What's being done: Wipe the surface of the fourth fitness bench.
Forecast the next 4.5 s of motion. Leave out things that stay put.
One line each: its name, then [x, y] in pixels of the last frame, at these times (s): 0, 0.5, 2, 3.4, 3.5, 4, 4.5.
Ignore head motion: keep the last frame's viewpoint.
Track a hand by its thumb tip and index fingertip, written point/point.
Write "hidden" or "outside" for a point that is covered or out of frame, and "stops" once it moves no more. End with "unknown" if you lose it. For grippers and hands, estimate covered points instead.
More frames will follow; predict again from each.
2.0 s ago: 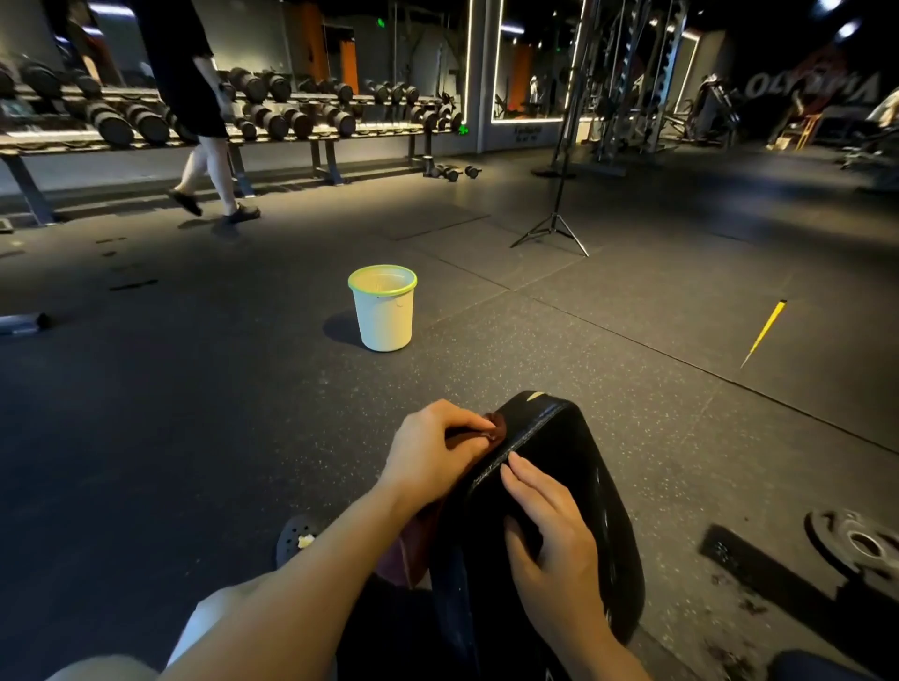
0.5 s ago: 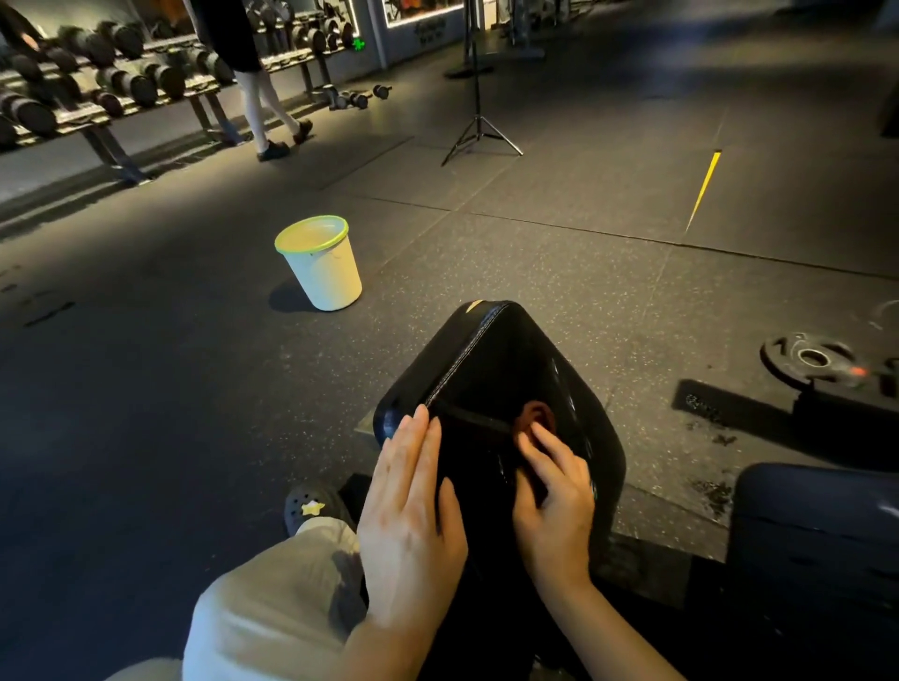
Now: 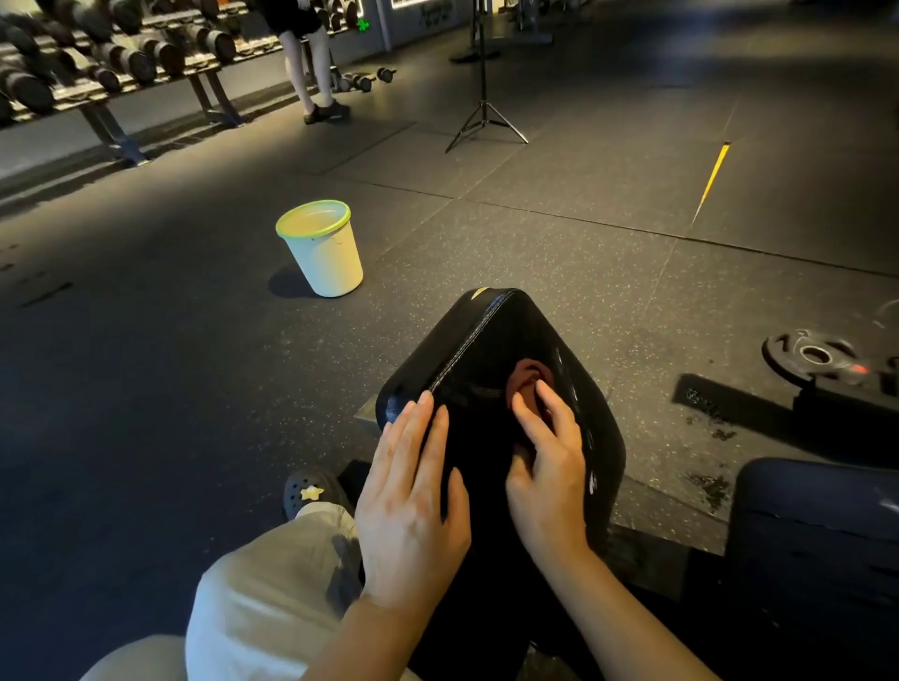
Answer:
dark red cleaning cloth: [527, 381] [550, 420] [545, 465] [533, 315] [553, 331] [569, 341] [590, 389]
left hand: [448, 468]/[440, 411] [448, 468]/[438, 410] [463, 512]/[456, 453] [499, 388]/[504, 354] [489, 394]/[501, 355] [494, 405]/[511, 373] [515, 413]/[514, 396]
right hand: [516, 450]/[521, 387] [530, 435]/[557, 385] [526, 503]/[525, 460] [513, 368]/[507, 331] [543, 373]/[540, 337] [565, 366]/[567, 335] [592, 407]/[597, 376]

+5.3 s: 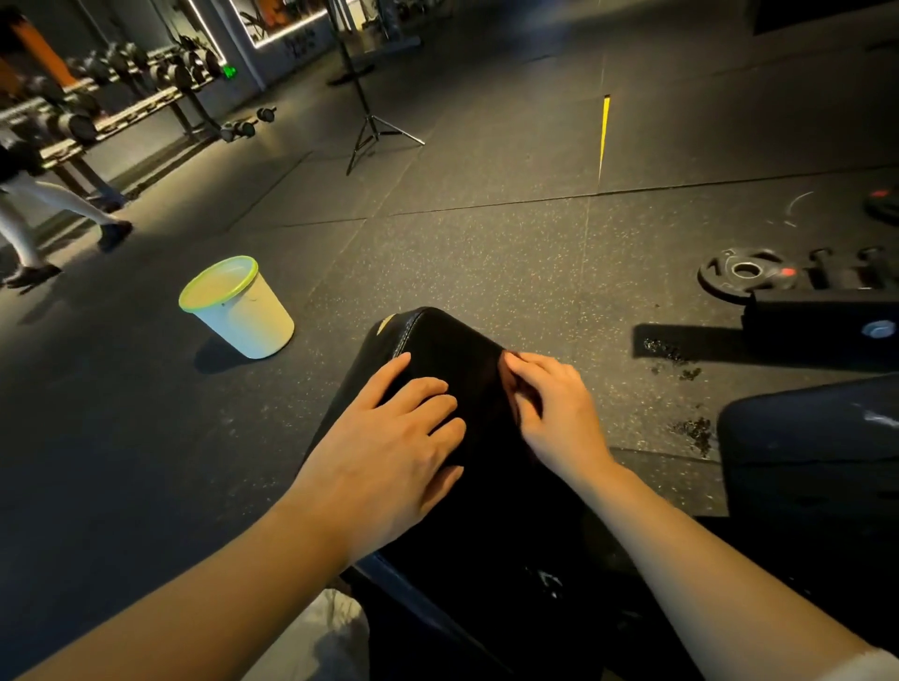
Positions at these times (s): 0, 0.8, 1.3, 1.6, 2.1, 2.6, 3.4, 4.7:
dark red cleaning cloth: [510, 379] [501, 364] [535, 386] [506, 399] [552, 399] [547, 378] [589, 444] [610, 482]
left hand: [460, 464]/[454, 442] [457, 463]/[452, 443] [456, 466]/[451, 447] [456, 469]/[451, 448] [455, 471]/[452, 446] [458, 473]/[455, 449] [540, 540]/[563, 478] [514, 551]/[546, 498]
right hand: [521, 395]/[509, 358] [509, 400]/[497, 363] [543, 415]/[533, 377] [512, 428]/[503, 384] [553, 429]/[543, 403] [543, 390]/[546, 355] [595, 468]/[588, 431] [619, 524]/[604, 485]

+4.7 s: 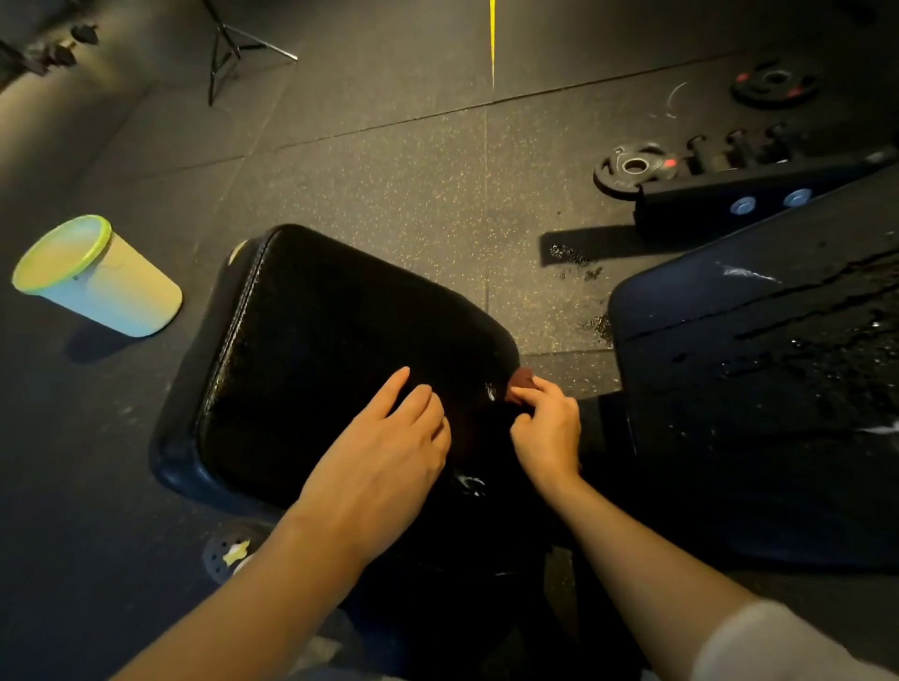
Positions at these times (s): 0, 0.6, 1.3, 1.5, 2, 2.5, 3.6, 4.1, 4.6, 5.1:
dark red cleaning cloth: [520, 382] [518, 382] [495, 390] [516, 382] [520, 395] [489, 342] [507, 341] [418, 341] [346, 367] [436, 457]
left hand: [427, 464]/[453, 408] [430, 463]/[459, 410] [436, 463]/[462, 407] [425, 469]/[452, 415] [435, 462]/[465, 410] [467, 408]/[478, 374] [450, 399]/[470, 351] [365, 524]/[374, 462] [351, 563]/[337, 490] [410, 580]/[407, 514]
right hand: [532, 418]/[515, 387] [525, 415]/[512, 384] [493, 410]/[488, 377] [514, 399]/[503, 376] [518, 410]/[510, 388] [481, 386]/[471, 350] [509, 370]/[498, 339] [415, 378]/[404, 338] [348, 422]/[332, 388] [444, 505]/[434, 439]

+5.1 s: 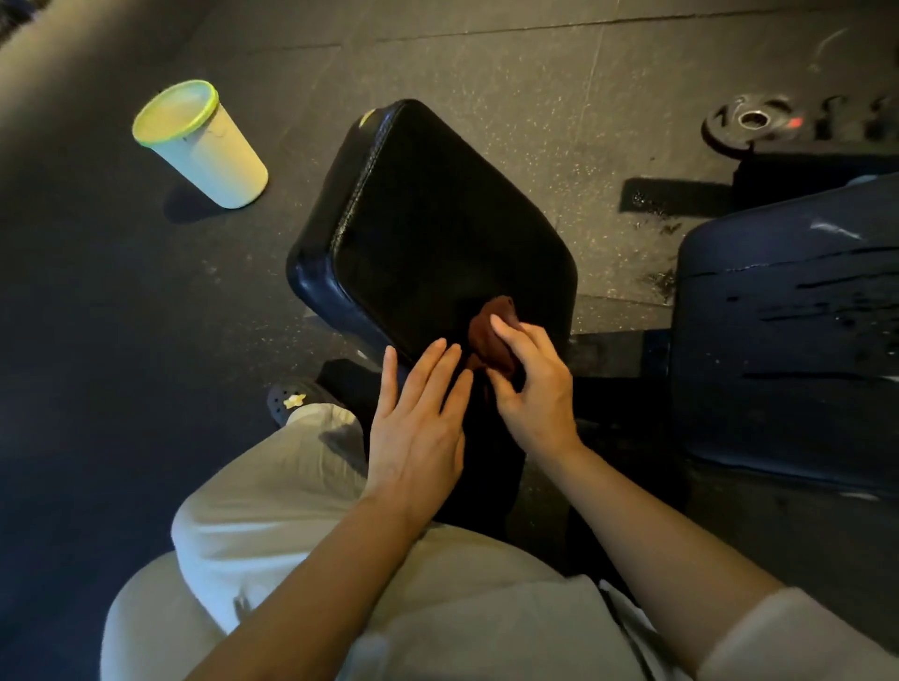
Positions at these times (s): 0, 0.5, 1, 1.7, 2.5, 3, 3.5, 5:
dark red cleaning cloth: [493, 334] [525, 358] [561, 396] [513, 342] [515, 346] [520, 350] [549, 383] [544, 350]
left hand: [454, 417]/[461, 370] [466, 439]/[477, 393] [468, 443]/[482, 396] [472, 439]/[484, 394] [473, 439]/[486, 394] [479, 438]/[489, 393] [483, 448]/[492, 395] [476, 466]/[490, 412]
right hand: [490, 374]/[495, 318] [521, 396]/[517, 353] [551, 419]/[552, 387] [507, 377]/[501, 334] [516, 385]/[508, 357] [516, 371]/[510, 358] [548, 394]/[541, 369] [533, 380]/[534, 337]

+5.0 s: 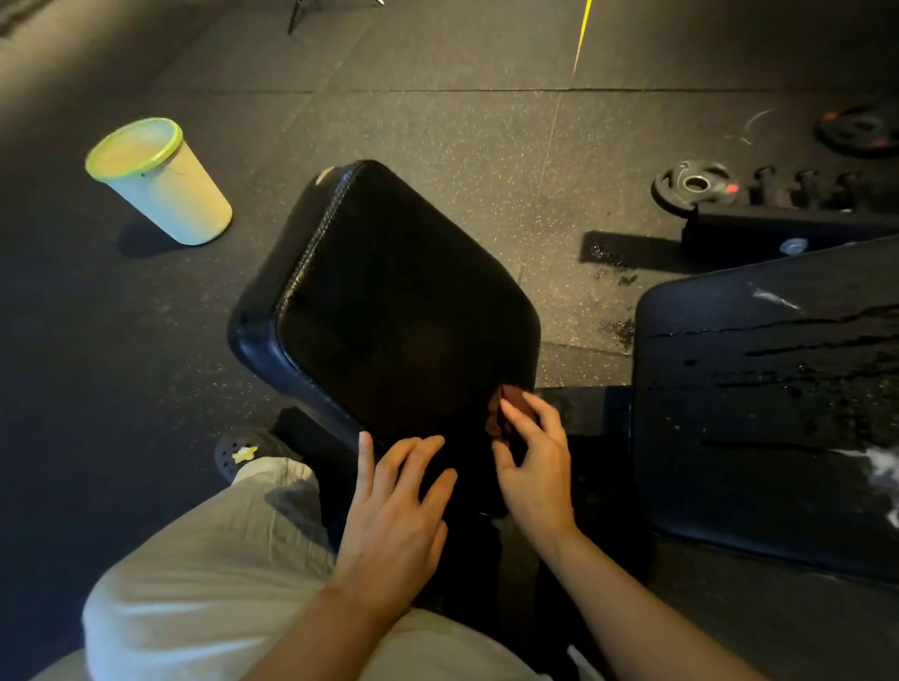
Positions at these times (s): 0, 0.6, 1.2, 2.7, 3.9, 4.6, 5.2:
dark red cleaning cloth: [507, 410] [494, 392] [434, 387] [523, 419] [170, 401] [315, 479] [354, 456]
left hand: [435, 540]/[451, 479] [403, 525]/[409, 461] [408, 509]/[402, 442] [428, 528]/[430, 462] [244, 421]/[150, 374] [343, 478]/[305, 456] [393, 481]/[355, 449]
right hand: [497, 442]/[497, 396] [493, 421]/[488, 374] [437, 446]/[425, 400] [513, 443]/[514, 414] [373, 357]/[349, 340] [364, 419]/[352, 348] [423, 450]/[402, 394]

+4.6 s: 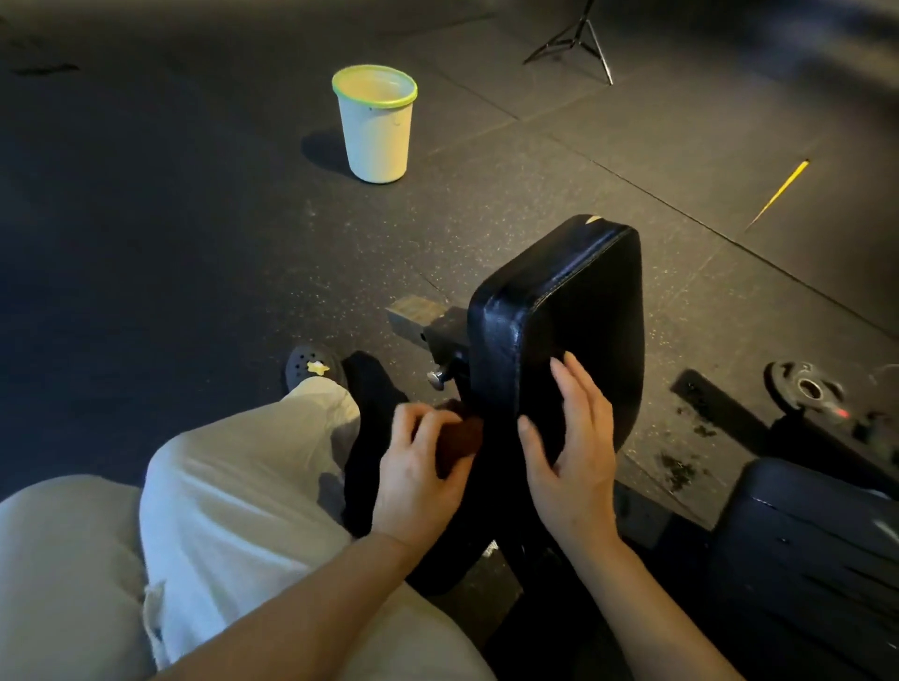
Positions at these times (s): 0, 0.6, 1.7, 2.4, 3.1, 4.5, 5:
dark red cleaning cloth: [455, 438] [497, 440] [493, 475] [526, 556] [541, 525] [525, 553] [518, 582]
left hand: [475, 451]/[460, 415] [515, 480]/[505, 436] [498, 513]/[493, 466] [535, 565]/[524, 528] [503, 528]/[519, 487] [468, 532]/[497, 501] [462, 525]/[492, 497]
right hand: [525, 418]/[555, 361] [542, 469]/[553, 416] [565, 528]/[586, 479] [504, 608]/[544, 550] [528, 533]/[561, 493] [500, 585]/[531, 552] [501, 604]/[526, 571]

